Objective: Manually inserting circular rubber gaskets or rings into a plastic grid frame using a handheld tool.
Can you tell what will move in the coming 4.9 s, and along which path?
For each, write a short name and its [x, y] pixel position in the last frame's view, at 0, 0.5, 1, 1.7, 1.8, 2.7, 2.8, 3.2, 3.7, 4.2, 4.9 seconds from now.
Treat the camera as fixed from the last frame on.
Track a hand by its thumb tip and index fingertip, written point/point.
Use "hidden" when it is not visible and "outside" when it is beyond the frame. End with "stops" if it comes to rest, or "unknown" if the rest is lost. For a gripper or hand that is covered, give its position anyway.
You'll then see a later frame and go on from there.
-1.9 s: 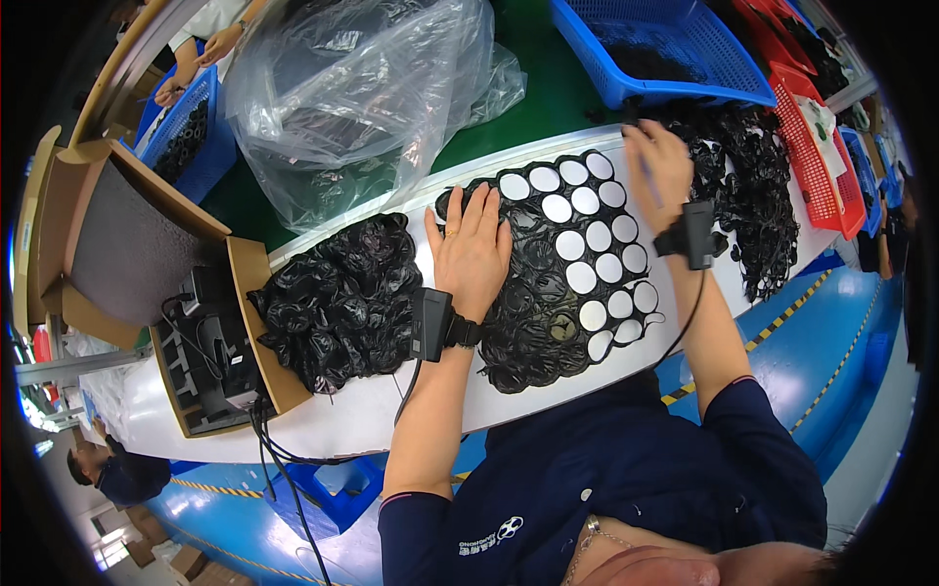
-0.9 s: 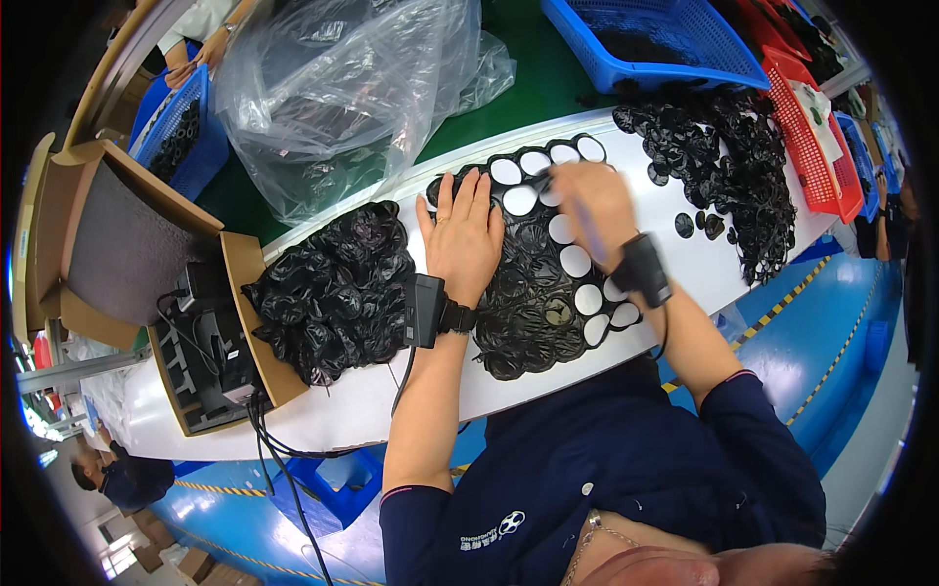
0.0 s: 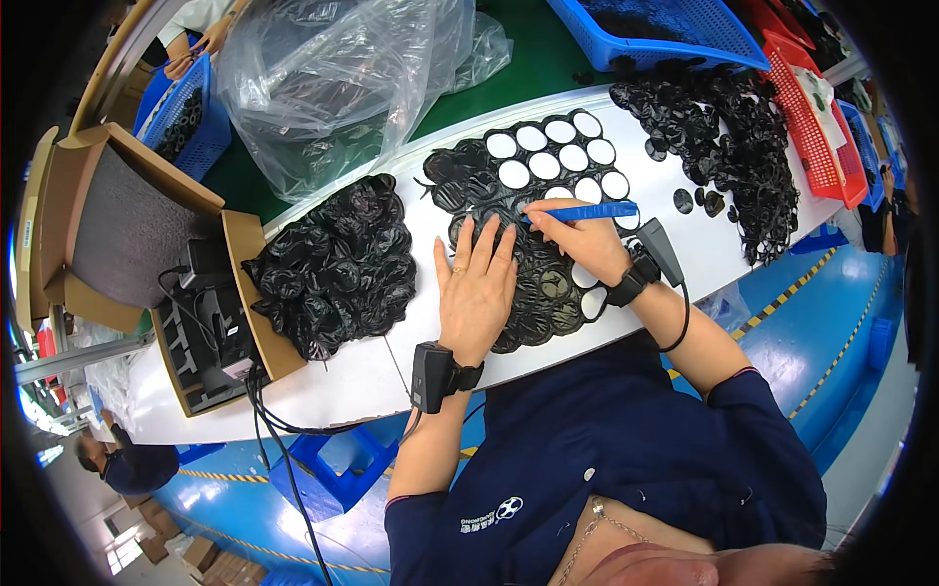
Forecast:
blue handheld pry tool: [584, 212] [655, 185] [601, 248] [687, 207] [676, 243] [612, 306] [700, 236] [620, 318] [596, 358] [605, 317] [590, 325]
left hand: [509, 265]/[508, 229] [511, 263]/[510, 229] [524, 295]/[527, 262] [523, 296]/[526, 265] [524, 301]/[528, 270] [529, 329]/[537, 301] [532, 329]/[538, 303] unknown
right hand: [534, 218]/[529, 213] [631, 169]/[628, 155] [553, 250]/[541, 242] [675, 170]/[673, 155] [624, 232]/[615, 224] [588, 276]/[587, 266] [688, 199]/[688, 186] [574, 316]/[564, 307] [573, 324]/[566, 313] [559, 319]/[548, 308] [544, 332]/[537, 324]

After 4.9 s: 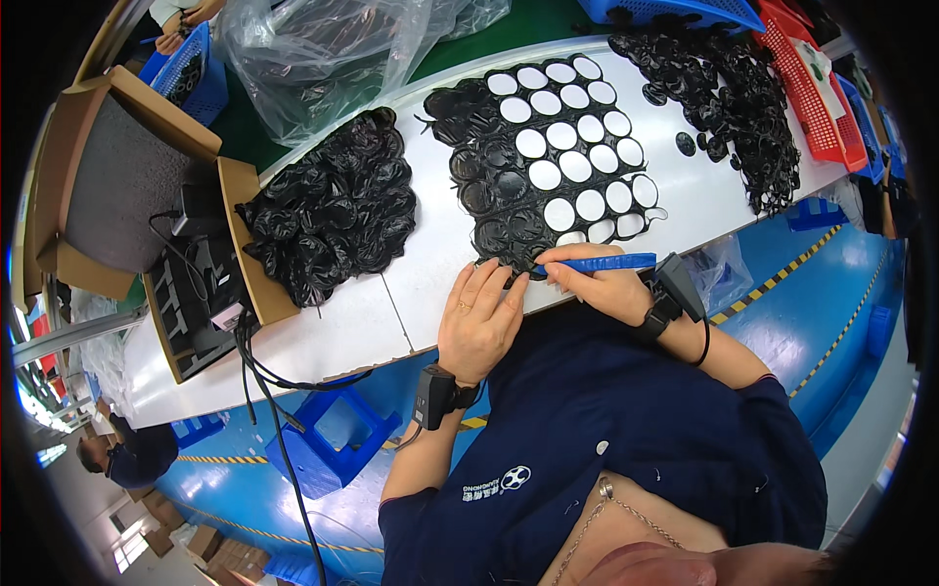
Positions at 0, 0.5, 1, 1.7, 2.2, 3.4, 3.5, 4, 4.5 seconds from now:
blue handheld pry tool: [597, 264] [637, 249] [593, 229] [587, 232] [704, 154] [621, 189] [707, 128] [560, 151] [559, 152]
black round disc: [511, 186] [511, 186] [511, 186] [511, 186] [511, 186] [671, 104] [681, 99] hidden hidden
left hand: [512, 300]/[525, 278] [510, 298]/[519, 282] [518, 282]/[521, 251] [518, 282]/[519, 255] [518, 283]/[521, 259] [497, 246]/[491, 215] [501, 245]/[496, 215] [486, 198]/[474, 163] unknown
right hand: [550, 271]/[542, 264] [602, 217]/[596, 203] [546, 240]/[537, 227] [540, 241]/[530, 230] [690, 125]/[689, 111] [593, 158]/[581, 133] [689, 107]/[690, 94] [511, 162]/[503, 159] [509, 165]/[503, 163]

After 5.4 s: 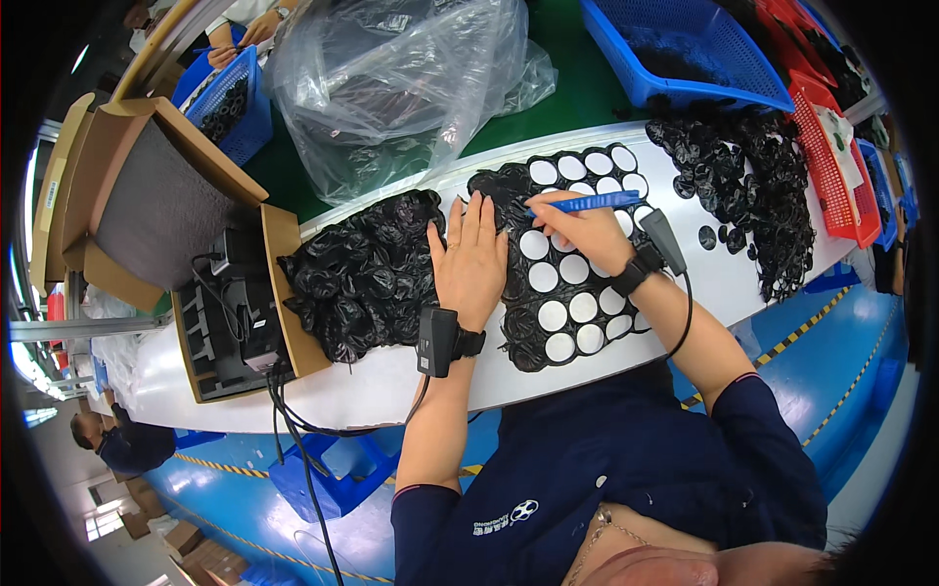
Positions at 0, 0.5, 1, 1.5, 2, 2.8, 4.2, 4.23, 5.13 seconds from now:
blue handheld pry tool: [587, 202] [576, 204] [558, 234] [695, 176] [559, 171] [701, 175] [561, 173] [564, 164] [740, 192]
right hand: [538, 210]/[530, 206] [526, 212]/[521, 207] [524, 220]/[520, 205] [649, 160]/[643, 154] [513, 182]/[510, 182] [682, 157]/[682, 145] [519, 153]/[514, 138] [522, 151]/[517, 137] [693, 122]/[685, 100]

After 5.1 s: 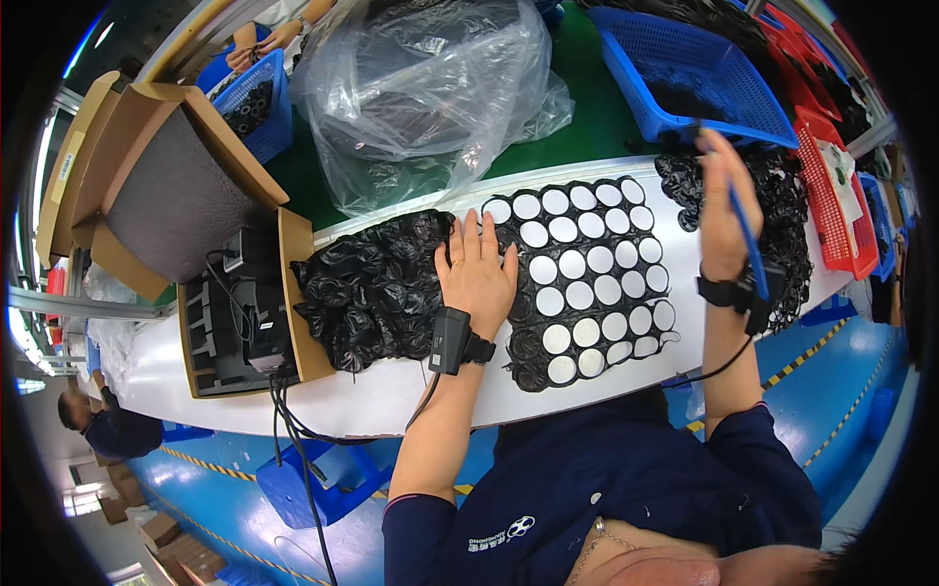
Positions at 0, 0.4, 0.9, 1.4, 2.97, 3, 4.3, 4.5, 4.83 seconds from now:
blue handheld pry tool: [742, 227] [740, 220] [552, 233] [552, 230] [656, 254] [634, 260] [741, 218] [646, 287] [578, 310]
black round disc: hidden hidden [513, 271] [513, 271] [513, 271] [513, 271] [729, 190] hidden hidden
left hand: [507, 250]/[484, 217] [500, 259]/[489, 229] [505, 287]/[496, 261] unknown
right hand: [702, 159]/[696, 138] [704, 200]/[698, 192] [512, 245]/[506, 238] [513, 244]/[507, 238] [606, 249]/[598, 239] [590, 258]/[582, 248] [719, 203]/[719, 191] [605, 284]/[595, 271] [536, 322]/[526, 309]

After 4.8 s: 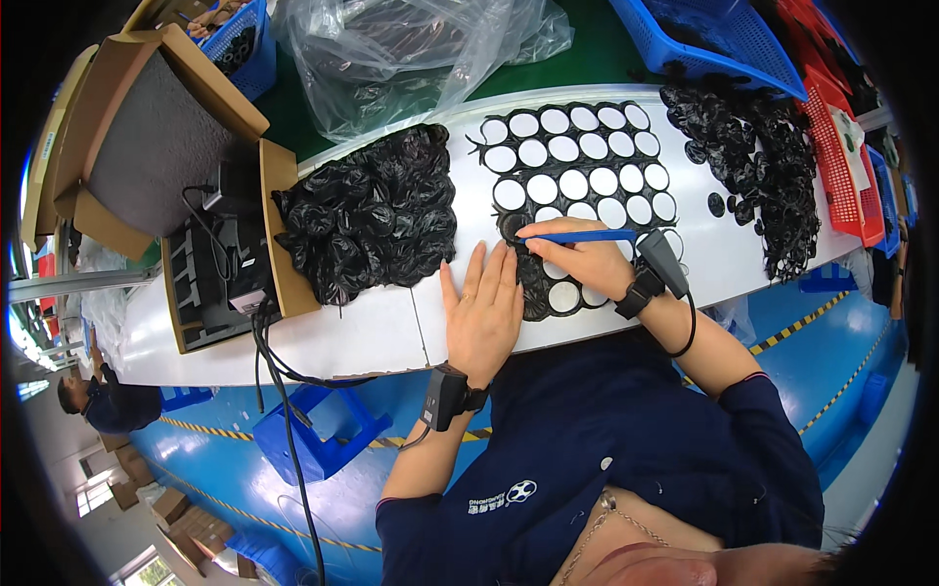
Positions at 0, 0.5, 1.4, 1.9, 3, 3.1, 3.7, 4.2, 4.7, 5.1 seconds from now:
blue handheld pry tool: [580, 236] [566, 287] [588, 279] [587, 280] [656, 282] [620, 314] [590, 317] [594, 347] [638, 330] [609, 308]
black round disc: [534, 306] [534, 306] [534, 306] [534, 306] [534, 306] [534, 306] [528, 303] [536, 291] [546, 280] [545, 278]
left hand: [514, 289]/[509, 252] [519, 284]/[511, 248] [511, 321]/[515, 291] [511, 318]/[517, 287] [506, 325]/[513, 305] [509, 330]/[516, 313] [512, 336]/[521, 321] [515, 331]/[521, 320] [511, 331]/[517, 322] [526, 330]/[531, 302]
right hand: [535, 247]/[524, 234] [532, 254]/[521, 235] [542, 285]/[532, 274] [541, 288]/[532, 276] [613, 271]/[605, 252] [572, 311]/[562, 295] [545, 324]/[538, 312] [560, 296]/[550, 280] [597, 300]/[588, 285] [562, 290]/[553, 273]

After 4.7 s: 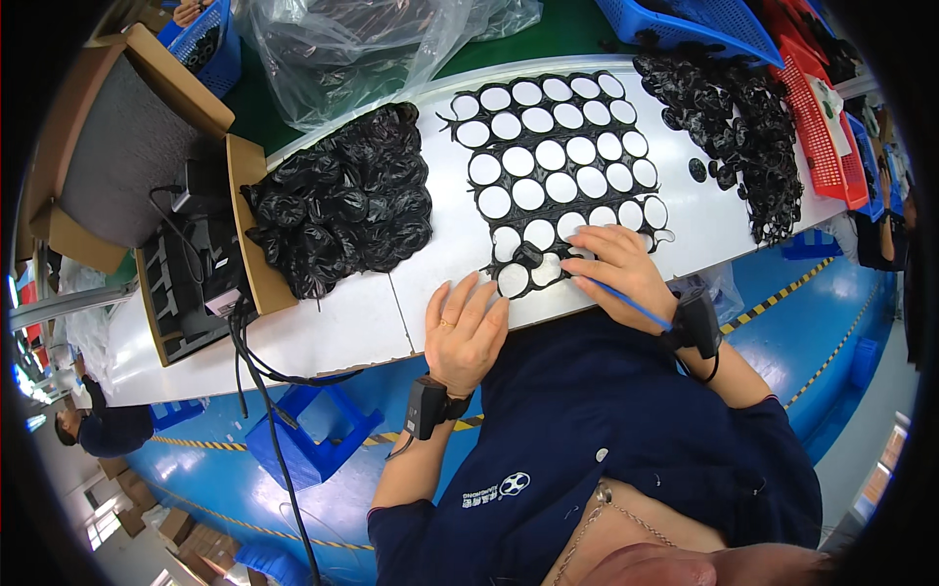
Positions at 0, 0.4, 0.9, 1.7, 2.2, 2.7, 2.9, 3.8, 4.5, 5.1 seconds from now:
blue handheld pry tool: [628, 300] [596, 279] [737, 182] [741, 190] [762, 205] [741, 232] [738, 246] [716, 264] [679, 214] [704, 189]
black round disc: [528, 255] [527, 253] [673, 140] hidden hidden hidden hidden hidden hidden hidden
left hand: [497, 312]/[502, 302] [512, 310]/[514, 279] [506, 309]/[510, 281] [619, 264]/[630, 247] [626, 256]/[638, 246] [635, 284]/[648, 266] [626, 291]/[643, 266] [611, 279]/[632, 259] [610, 221]/[618, 193] [608, 220]/[617, 192]
right hand: [583, 272]/[573, 257] [546, 264]/[535, 247] [679, 159]/[668, 145] [724, 167]/[724, 150] [737, 176]/[736, 158] [718, 199]/[715, 184] [714, 214]/[713, 200] [686, 238]/[682, 228] [643, 197]/[640, 188] [687, 158]/[690, 145]

